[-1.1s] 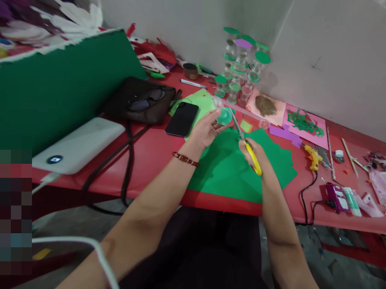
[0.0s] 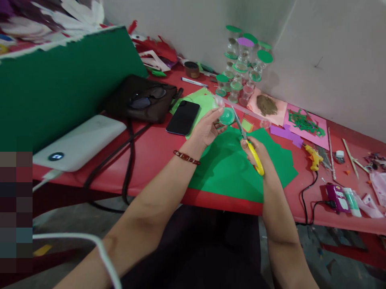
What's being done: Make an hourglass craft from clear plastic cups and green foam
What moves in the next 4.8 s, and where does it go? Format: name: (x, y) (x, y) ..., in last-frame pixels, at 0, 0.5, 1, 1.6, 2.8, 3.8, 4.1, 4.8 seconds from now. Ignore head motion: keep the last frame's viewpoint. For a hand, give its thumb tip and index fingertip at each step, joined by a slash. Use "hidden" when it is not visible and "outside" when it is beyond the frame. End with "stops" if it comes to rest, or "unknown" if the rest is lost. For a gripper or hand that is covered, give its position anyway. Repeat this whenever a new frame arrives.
yellow and red handled scissors: (248, 143) (247, 143) (255, 142) (255, 138) (256, 137) (286, 152) stops
clear plastic cup with green foam base: (227, 116) (225, 115) (228, 118) (230, 120) (230, 119) (241, 133) (243, 133) (245, 131)
left hand: (224, 108)/(220, 110) (221, 107)/(217, 109) (223, 112)/(222, 112) (226, 115)/(227, 110) (225, 114)/(226, 110) (241, 128)/(234, 127) (244, 135)/(243, 128) (243, 139)/(245, 124)
right hand: (238, 139)/(239, 143) (237, 140)/(239, 144) (247, 137)/(251, 142) (243, 143)/(252, 134) (245, 141)/(250, 136) (251, 133)/(252, 129) (240, 137)/(246, 131) (248, 138)/(249, 129)

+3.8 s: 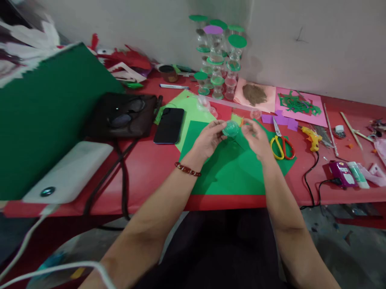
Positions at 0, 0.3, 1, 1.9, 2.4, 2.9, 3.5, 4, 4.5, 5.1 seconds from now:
clear plastic cup with green foam base: (230, 128) (232, 128) (233, 126) (234, 129) (238, 125) (234, 124) (235, 127) (234, 129) (205, 123) (226, 140)
green foam scraps: (226, 137) (226, 137) (226, 137) (226, 137) (226, 137) (226, 137) (226, 137) (226, 137) (226, 137) (246, 126)
left hand: (228, 123)/(222, 124) (233, 130)/(231, 122) (232, 135)/(232, 119) (232, 127)/(223, 131) (236, 130)/(228, 128) (228, 130)/(223, 121) (231, 127)/(226, 132) (237, 135)/(232, 123) (214, 125)/(203, 119) (233, 148)/(230, 139)
right hand: (240, 126)/(241, 122) (229, 133)/(235, 125) (238, 132)/(237, 123) (236, 128)/(241, 137) (241, 129)/(247, 131) (244, 126)/(243, 127) (242, 124)/(242, 132) (240, 126)/(240, 133) (234, 139)/(235, 129) (243, 129)/(244, 130)

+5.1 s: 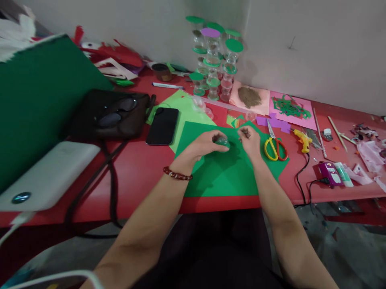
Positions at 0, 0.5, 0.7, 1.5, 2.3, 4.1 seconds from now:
clear plastic cup with green foam base: (222, 141) (228, 150) stops
small clear plastic cup: (250, 116) (250, 116) (250, 116) (250, 114) (241, 124) hidden
green foam scraps: (242, 128) (286, 105) hidden hidden hidden hidden
left hand: (229, 149)/(226, 140) (232, 144)/(230, 140) (227, 136)/(225, 135) (222, 133)/(222, 130) (223, 132)/(223, 129) unknown
right hand: (238, 131)/(239, 132) (279, 106)/(276, 103) unknown

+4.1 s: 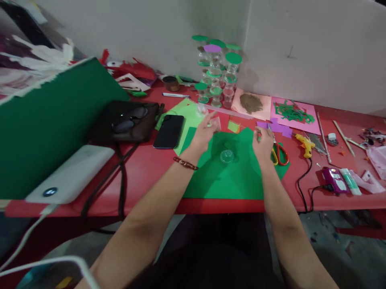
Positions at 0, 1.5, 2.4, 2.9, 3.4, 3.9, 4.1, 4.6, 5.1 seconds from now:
yellow hot glue gun: (306, 144) (306, 144) (303, 141) (305, 143) (249, 131) (252, 127) (248, 130) (242, 134) (242, 134)
right hand: (257, 132)/(254, 128) (244, 140)/(242, 128) (297, 141)/(296, 138) (305, 136)/(304, 139) (239, 148)/(248, 135) (248, 132)/(248, 136) (249, 136)/(244, 143) (243, 140)/(240, 149) (244, 140)/(242, 150)

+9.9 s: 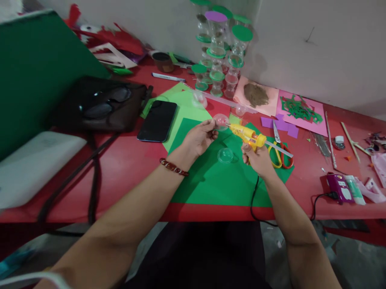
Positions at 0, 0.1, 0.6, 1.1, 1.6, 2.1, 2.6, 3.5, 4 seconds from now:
yellow hot glue gun: (248, 136) (248, 136) (248, 135) (250, 134) (252, 133) (294, 130) (309, 149) stops
small clear plastic cup: (221, 122) (221, 122) (221, 121) (221, 121) (222, 123) (217, 120) (219, 117) (225, 147) (226, 147)
left hand: (217, 121)/(213, 124) (217, 121)/(214, 124) (216, 121)/(213, 124) (216, 122)/(213, 124) (219, 122)/(215, 125) (211, 120)/(209, 121) (215, 118)/(211, 121) (234, 151)/(226, 143) (229, 155)/(221, 152)
right hand: (244, 141)/(244, 151) (243, 141)/(244, 151) (243, 140)/(245, 150) (245, 139)/(246, 151) (250, 138)/(247, 150) (282, 132)/(285, 135) (313, 152)/(318, 151) (228, 154)/(229, 152) (228, 158)/(230, 158)

